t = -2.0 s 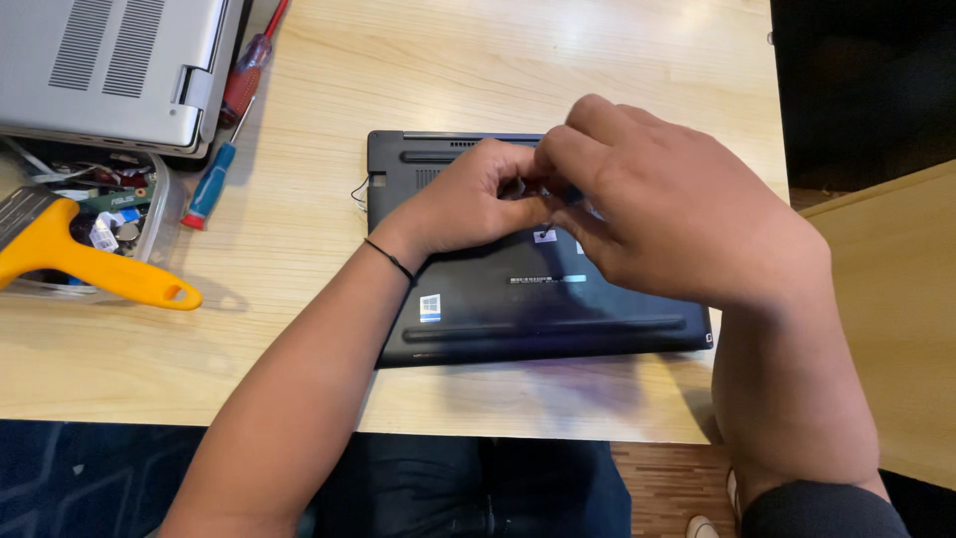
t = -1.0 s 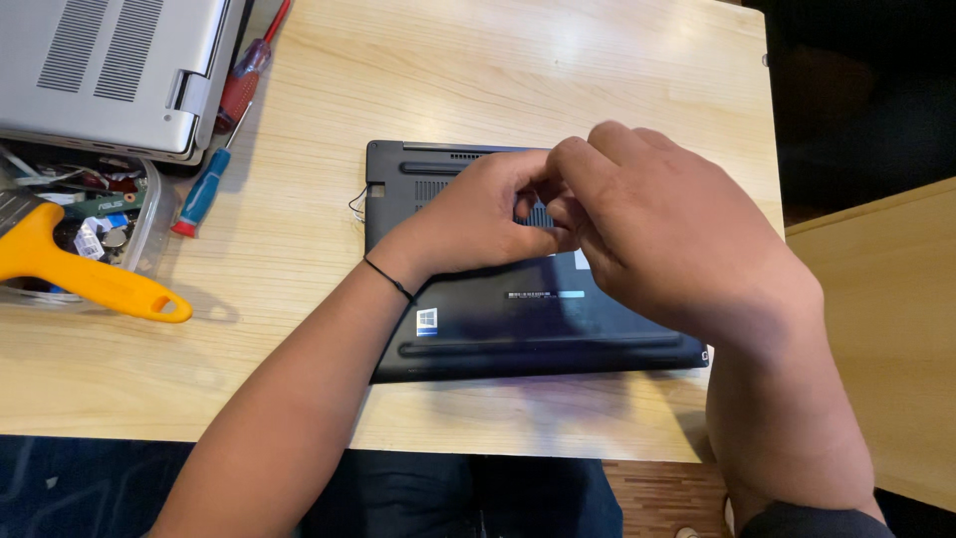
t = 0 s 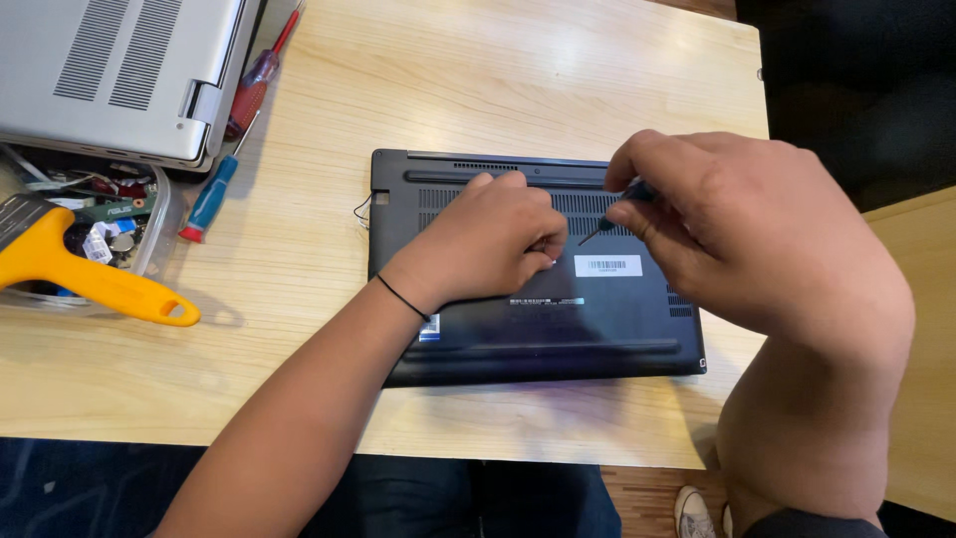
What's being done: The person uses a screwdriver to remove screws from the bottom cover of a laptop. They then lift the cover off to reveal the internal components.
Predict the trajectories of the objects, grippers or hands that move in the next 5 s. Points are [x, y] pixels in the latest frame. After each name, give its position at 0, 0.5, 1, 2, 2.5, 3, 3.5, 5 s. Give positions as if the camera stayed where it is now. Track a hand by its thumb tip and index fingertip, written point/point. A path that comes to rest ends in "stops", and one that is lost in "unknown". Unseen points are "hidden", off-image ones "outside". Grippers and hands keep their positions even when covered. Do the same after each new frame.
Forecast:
teal screwdriver with red cap: [620, 209] [638, 185] [582, 219] [600, 215] [610, 213] [615, 212] [615, 212] [593, 227]
left hand: [543, 257]/[540, 263] [524, 252]/[540, 243] [521, 219]/[526, 223] [540, 256]/[532, 262] [536, 259]/[536, 257] [536, 258]/[533, 256] [542, 270]/[530, 245] [553, 240]/[562, 232]
right hand: [626, 215]/[631, 191] [653, 183]/[656, 163] [582, 226]/[586, 215] [604, 213]/[608, 207] [615, 210]/[620, 198] [618, 211]/[622, 191] [622, 211]/[621, 194] [584, 229]/[589, 231]

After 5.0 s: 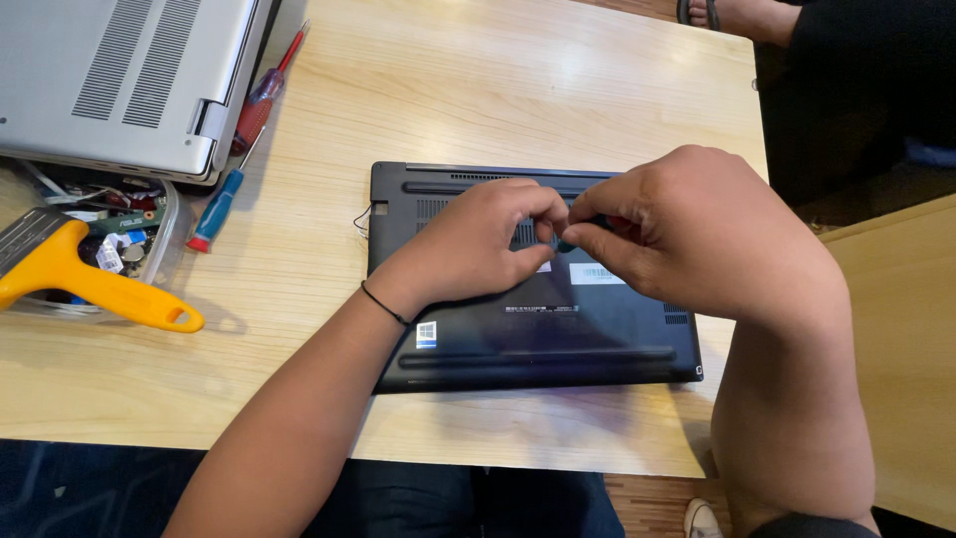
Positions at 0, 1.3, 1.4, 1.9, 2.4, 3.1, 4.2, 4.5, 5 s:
teal screwdriver with red cap: [586, 235] [579, 236] [579, 236] [568, 235] [562, 234] [592, 232] [504, 245] [409, 266] [379, 271]
left hand: [548, 247]/[557, 240] [551, 250]/[559, 246] [551, 249]/[558, 248] [559, 246]/[534, 247] [557, 246]/[563, 238] [539, 265]/[531, 263] [402, 177]/[416, 145] [395, 167]/[403, 177] [401, 149]/[414, 153]
right hand: [576, 237]/[582, 238] [575, 234]/[608, 252] [574, 233]/[607, 250] [610, 248]/[563, 242] [559, 252]/[552, 225] [599, 224]/[590, 211] [492, 242]/[509, 235] [419, 248]/[419, 256] [372, 258]/[389, 265]

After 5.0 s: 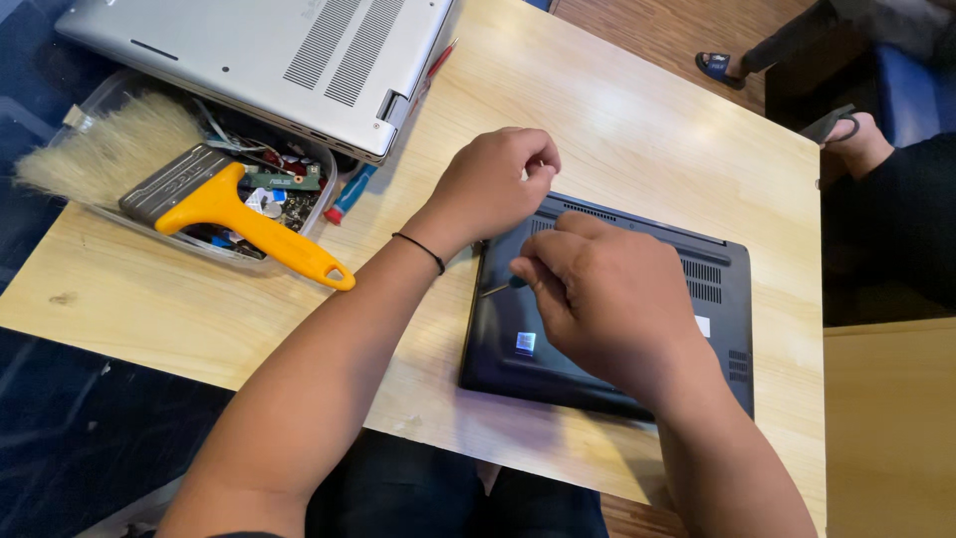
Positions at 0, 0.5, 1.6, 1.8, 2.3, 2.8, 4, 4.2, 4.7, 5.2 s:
left hand: [541, 173]/[549, 179] [590, 161]/[595, 211] [573, 141]/[577, 177] [572, 154]/[577, 174] [553, 139]/[561, 157] [555, 143]/[557, 161] [558, 151]/[559, 169] stops
right hand: [526, 265]/[532, 275] [522, 267]/[540, 279] [556, 272]/[506, 259] [458, 288]/[513, 274] [509, 272]/[495, 258] [526, 275]/[502, 270] [511, 277]/[508, 260] [502, 298]/[499, 255] [494, 282]/[530, 255] [550, 257]/[552, 263]

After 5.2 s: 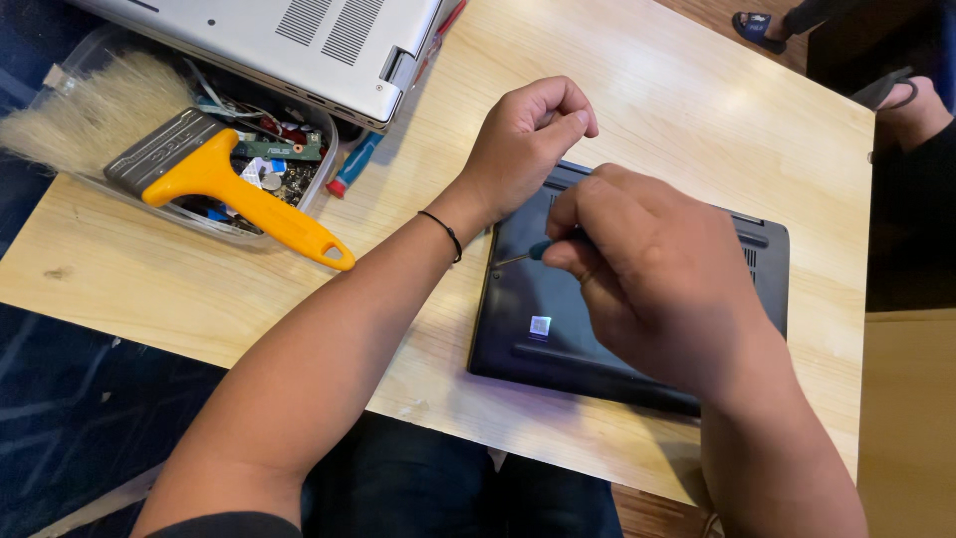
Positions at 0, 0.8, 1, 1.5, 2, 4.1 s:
teal screwdriver with red cap: [547, 248] [537, 259] [534, 259] [530, 258] [529, 263] hidden
left hand: [584, 120]/[585, 138] [585, 126]/[586, 143] [585, 126]/[587, 146] [585, 128]/[588, 147] [584, 131]/[586, 147] [578, 178]/[593, 176]
right hand: [567, 236]/[569, 242] [546, 243]/[552, 251] [539, 243]/[544, 249] [562, 260]/[501, 224] [575, 263]/[491, 252] unknown

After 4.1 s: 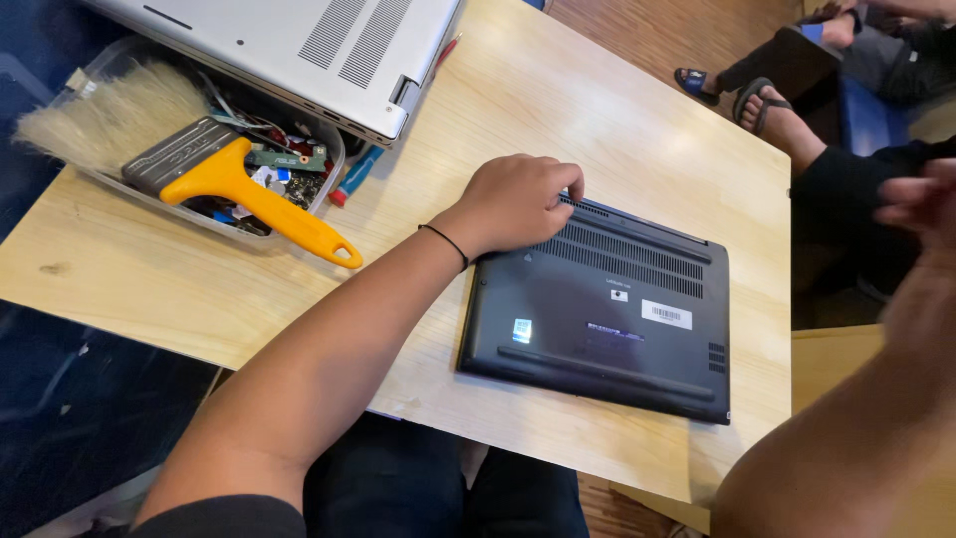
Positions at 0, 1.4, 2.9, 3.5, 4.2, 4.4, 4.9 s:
black laptop: [600, 299] [611, 211] [631, 225] stops
teal screwdriver with red cap: hidden [760, 226] [813, 252] [816, 250] [791, 255] stops
left hand: [560, 203]/[571, 201] [542, 184]/[559, 182] [704, 333]/[730, 309] [661, 226]/[678, 199] [632, 200]/[634, 158] [637, 203]/[642, 161] [765, 245]/[775, 252]

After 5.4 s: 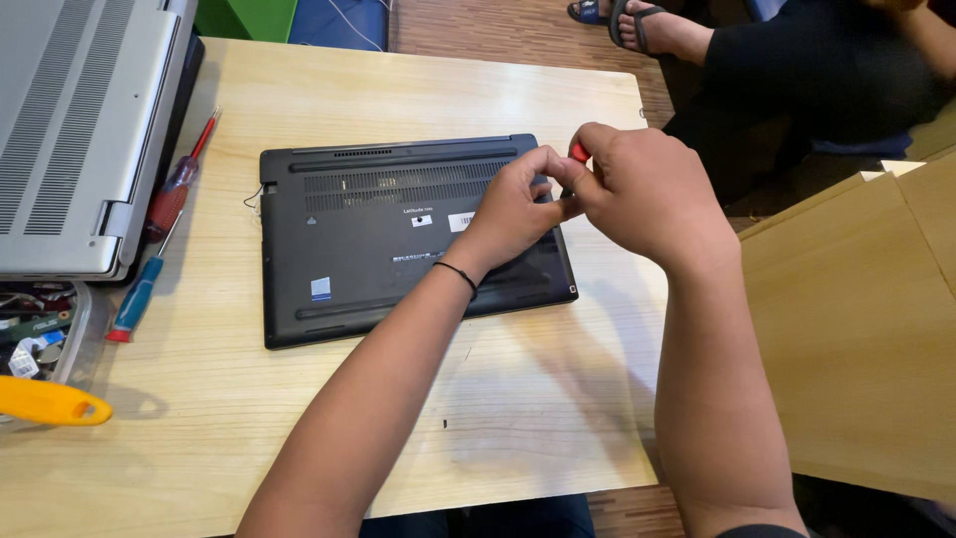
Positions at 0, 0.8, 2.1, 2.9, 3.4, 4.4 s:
teal screwdriver with red cap: [568, 182] [590, 212] [611, 176] [604, 246] [598, 249] [631, 296]
left hand: [590, 203]/[575, 185] [565, 203]/[588, 196] [548, 218]/[550, 229] [528, 217]/[553, 207] [556, 219]/[555, 211] outside
right hand: [565, 161]/[582, 171] [587, 182]/[582, 161] [601, 137]/[626, 146] [580, 214]/[651, 230] [597, 211]/[601, 229] [620, 276]/[639, 289]

